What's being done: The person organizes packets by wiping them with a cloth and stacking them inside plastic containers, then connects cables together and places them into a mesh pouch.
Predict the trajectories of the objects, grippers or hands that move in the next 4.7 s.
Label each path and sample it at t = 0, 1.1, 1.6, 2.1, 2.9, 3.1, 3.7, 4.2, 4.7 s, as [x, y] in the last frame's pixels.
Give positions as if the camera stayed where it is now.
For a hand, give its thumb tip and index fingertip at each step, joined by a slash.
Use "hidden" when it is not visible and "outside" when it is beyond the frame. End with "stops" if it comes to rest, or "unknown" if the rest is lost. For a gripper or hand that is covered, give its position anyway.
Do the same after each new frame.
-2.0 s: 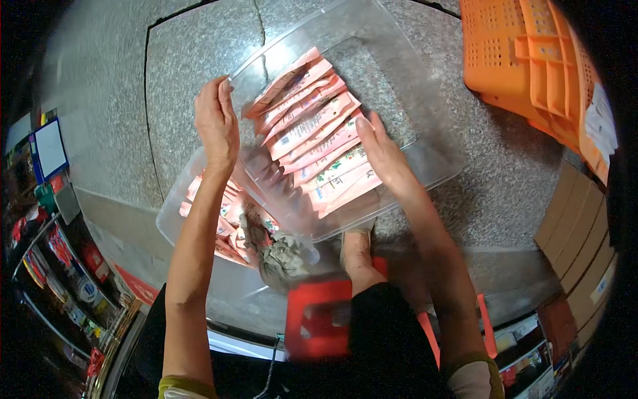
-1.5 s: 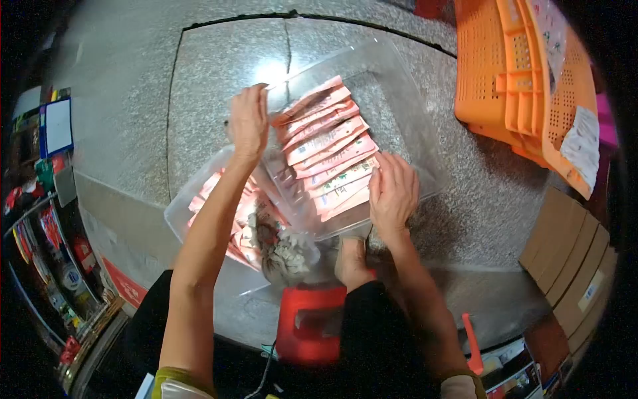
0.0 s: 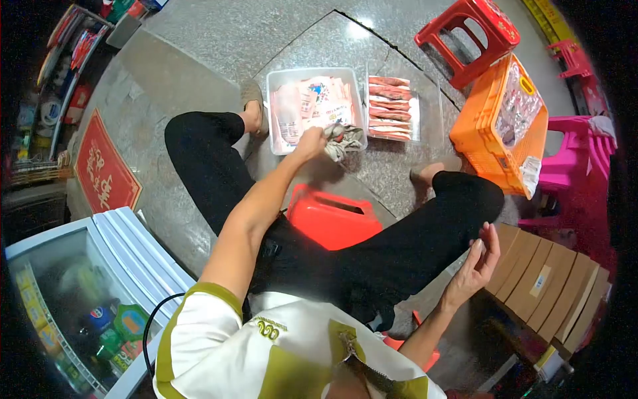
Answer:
gray cloth: [343, 141] [344, 138] [346, 144] [352, 147] [392, 150] [392, 148] [402, 143] [417, 127] [355, 109]
pink printed packet: hidden hidden hidden hidden hidden [289, 111] [307, 104] [352, 115] [333, 117]
left hand: [324, 137]/[321, 137] [331, 146]/[328, 134] [342, 146]/[340, 137] [354, 129]/[354, 126] [317, 99]/[315, 92] [295, 112]/[295, 103] [305, 92]/[299, 89] [328, 83]/[339, 88] [341, 90]/[352, 94]
right hand: [480, 241]/[490, 226] [473, 387]/[475, 384] [387, 323]/[386, 314] outside [403, 123]/[391, 123] [403, 128]/[390, 126] [412, 127]/[403, 127] [420, 122]/[416, 116] [348, 114]/[356, 101]

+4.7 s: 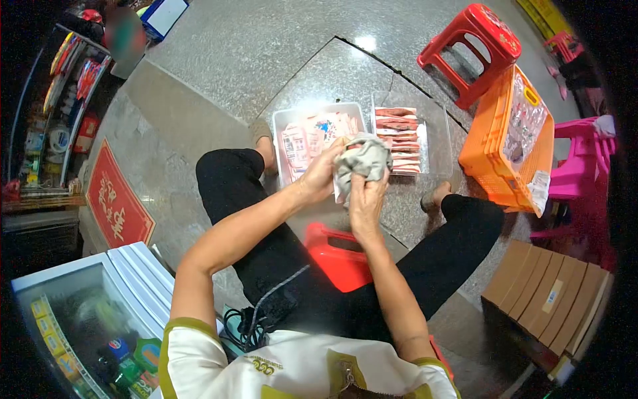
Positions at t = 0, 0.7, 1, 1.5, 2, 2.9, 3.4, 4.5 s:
gray cloth: [363, 163] [425, 161] [421, 156] [425, 147] [389, 156] [370, 166] [388, 138] [430, 167]
pink printed packet: [341, 172] [371, 156] [360, 150] [382, 148] [373, 146] [380, 134] [378, 119] [395, 191]
left hand: [347, 142]/[359, 144] [342, 129]/[357, 126] [339, 123]/[346, 124] [364, 126]/[360, 119] [378, 116]/[390, 126] [369, 131]/[375, 137] [364, 127]/[373, 129] [410, 177]/[400, 178]
right hand: [356, 170]/[364, 152] [433, 148]/[407, 138] [413, 150]/[407, 135] [423, 133]/[418, 125] [389, 149]/[384, 137] [373, 179]/[363, 159] [393, 150]/[393, 124] [432, 171]/[434, 157]

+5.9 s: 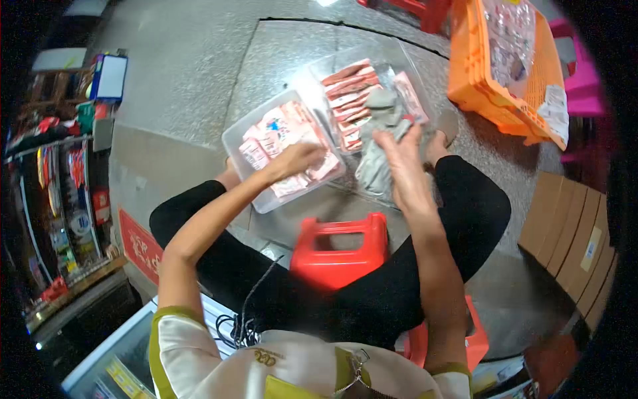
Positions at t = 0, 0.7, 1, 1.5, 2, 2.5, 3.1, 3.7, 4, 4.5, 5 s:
gray cloth: [381, 145] [306, 164] stops
black mesh pouch: hidden hidden hidden hidden hidden hidden hidden [403, 348] [395, 348] [357, 344] [345, 352]
left hand: [324, 156]/[327, 153] [284, 346]/[296, 333] unknown
right hand: [376, 132]/[398, 114] [418, 271]/[420, 255] unknown

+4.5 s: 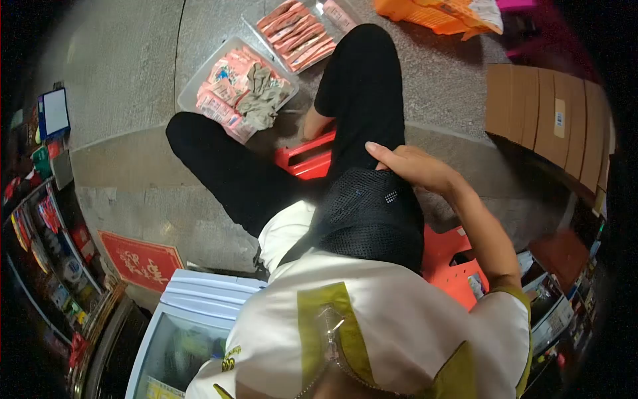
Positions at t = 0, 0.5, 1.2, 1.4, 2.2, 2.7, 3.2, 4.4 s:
black mesh pouch: [367, 216] [358, 219] [362, 230] [363, 229] [368, 226] [374, 225] [391, 227] [393, 225]
left hand: [272, 296]/[270, 296] [248, 282]/[248, 279] [356, 224]/[343, 204] [357, 220]/[344, 206] [351, 193]/[352, 180] [351, 187]/[354, 171] [370, 234]/[374, 189] [338, 237]/[346, 226]
right hand: [371, 152]/[383, 185] [376, 201]/[375, 173] [394, 237]/[385, 228] [399, 234]/[389, 226] [423, 253]/[421, 233] [414, 284]/[417, 266] [417, 275]/[416, 268] [416, 283]/[422, 273]

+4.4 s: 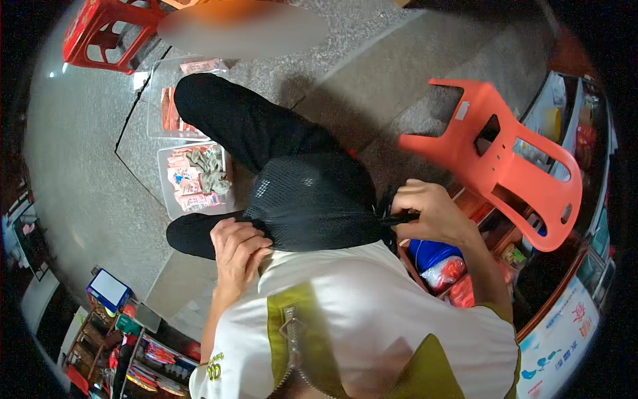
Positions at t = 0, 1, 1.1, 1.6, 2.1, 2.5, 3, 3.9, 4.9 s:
black mesh pouch: [313, 202] [278, 209] [281, 209] [285, 219] [292, 217] [295, 217] [295, 210] [301, 212] [303, 217]
black cable bundle: [389, 207] [382, 191] [385, 191] [390, 192] [388, 197] [383, 193] [391, 192] [381, 189] [387, 195]
left hand: [272, 249]/[264, 240] [352, 226]/[347, 218] [350, 226]/[347, 220] [360, 227]/[361, 221] [365, 216]/[369, 212] [359, 206]/[357, 203] [370, 203]/[371, 198] [362, 189]/[358, 192] [368, 193]/[367, 195]
right hand: [399, 231]/[399, 215] [385, 250]/[385, 229] [387, 251]/[386, 232] [388, 254]/[390, 235] [396, 244]/[393, 214] [377, 235]/[391, 199] [383, 219]/[396, 200] [394, 217]/[398, 212] [408, 221]/[403, 213]

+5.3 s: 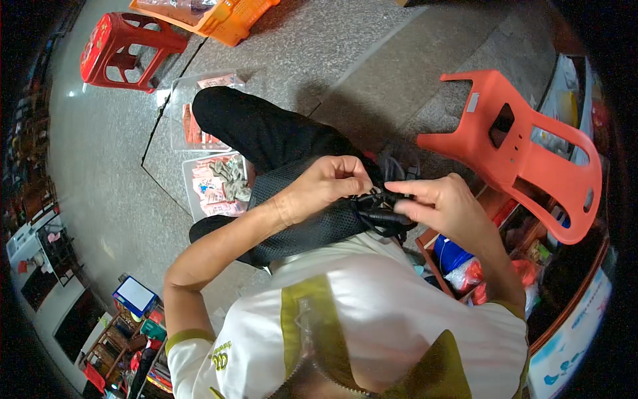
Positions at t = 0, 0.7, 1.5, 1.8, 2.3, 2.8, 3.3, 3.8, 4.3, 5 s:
left hand: [368, 186]/[369, 189] [367, 199]/[370, 198] [358, 192]/[361, 191] [359, 190]/[363, 190] [359, 181]/[360, 190] [369, 184]/[370, 189] [372, 181]/[371, 184] [375, 179]/[371, 178] [366, 169]/[367, 173] [366, 182]/[366, 183]
right hand: [406, 203]/[397, 193] [390, 197]/[391, 187] [392, 195]/[388, 185] [392, 197]/[387, 186] [392, 187]/[394, 165] [393, 193]/[401, 179] [397, 186]/[405, 177] [395, 191]/[403, 184] [393, 199]/[396, 197] [386, 194]/[391, 190]

